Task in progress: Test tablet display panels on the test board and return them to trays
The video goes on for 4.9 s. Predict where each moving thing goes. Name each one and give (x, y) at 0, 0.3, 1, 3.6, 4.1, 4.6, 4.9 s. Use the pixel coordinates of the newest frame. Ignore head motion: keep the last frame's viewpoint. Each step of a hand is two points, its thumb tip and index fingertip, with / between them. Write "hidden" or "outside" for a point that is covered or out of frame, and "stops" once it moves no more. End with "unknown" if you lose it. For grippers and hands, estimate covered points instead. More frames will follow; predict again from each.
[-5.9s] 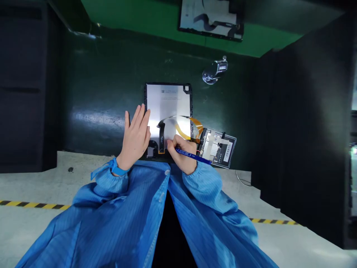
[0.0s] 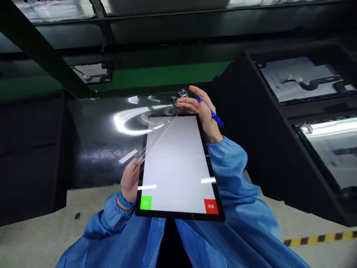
blue pen: (210, 112) (201, 112) (201, 112) (219, 153) (221, 154) (192, 148) (222, 160)
tablet display panel: (176, 164) (177, 159) (178, 158) hidden hidden (163, 194) (144, 148)
clear protective film: (126, 134) (125, 130) (127, 124) hidden hidden hidden hidden
left hand: (145, 157)/(147, 156) (144, 151)/(150, 142) (141, 148)/(147, 147) unknown
right hand: (200, 98)/(189, 88) (191, 101)/(183, 96) (189, 99)/(181, 98) (210, 144)/(205, 145) (210, 144)/(206, 144) (175, 155)/(172, 155) (201, 149)/(195, 143)

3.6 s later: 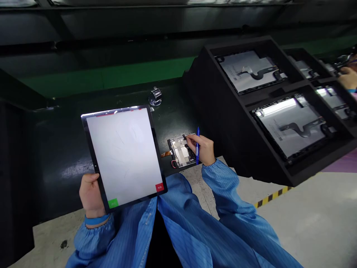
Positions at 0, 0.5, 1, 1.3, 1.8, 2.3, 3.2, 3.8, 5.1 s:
blue pen: (197, 145) (199, 146) (170, 147) (199, 154) (199, 148) (199, 148) (171, 132) (164, 157) (160, 100)
tablet display panel: hidden hidden (149, 200) (123, 154) (120, 158) (128, 157) (129, 163) (130, 169) (130, 167)
right hand: (188, 138)/(185, 139) (188, 138)/(185, 139) (155, 159)/(152, 159) (180, 146)/(173, 141) (189, 140)/(185, 140) (187, 139)/(183, 139) (155, 134)/(160, 122) (150, 158)/(158, 153) (153, 100)/(150, 86)

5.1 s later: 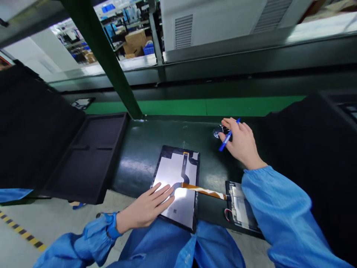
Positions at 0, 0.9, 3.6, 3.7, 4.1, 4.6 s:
blue pen: (229, 136) (253, 137) hidden (241, 147) (251, 150) hidden
tablet display panel: (176, 186) (181, 94) (152, 97) stops
black foam tray: (86, 156) (86, 156) outside outside outside hidden
left hand: (155, 207)/(175, 197) (207, 98)/(205, 88) outside outside unknown
right hand: (221, 133)/(222, 121) (243, 132)/(245, 121) unknown

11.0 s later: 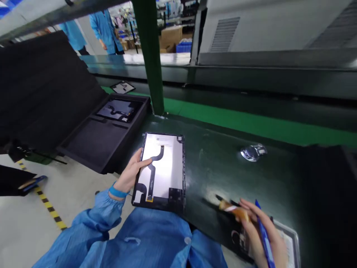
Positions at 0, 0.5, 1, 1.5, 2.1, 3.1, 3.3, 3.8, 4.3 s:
blue pen: (265, 237) (275, 249) (260, 240) (254, 238) (253, 235) (247, 236) (244, 231) (250, 226) (253, 232)
tablet display panel: (161, 171) (194, 183) (198, 182) stops
test board with orange ribbon cable: (276, 242) (269, 239) (271, 238) stops
left hand: (154, 159)/(152, 148) (178, 170)/(176, 155) (209, 170)/(207, 186) (213, 194)/(211, 198) (212, 196)/(210, 200) (215, 204)/(213, 207) (199, 188)/(202, 184) (208, 188)/(215, 188) (214, 200)/(217, 201)
right hand: (240, 212)/(237, 201) (245, 212)/(244, 209) (231, 209)/(230, 211) (223, 205)/(222, 211) (223, 204)/(223, 211) (217, 206)/(216, 212) (223, 205)/(222, 201) (229, 201)/(237, 203) (227, 212)/(240, 217)

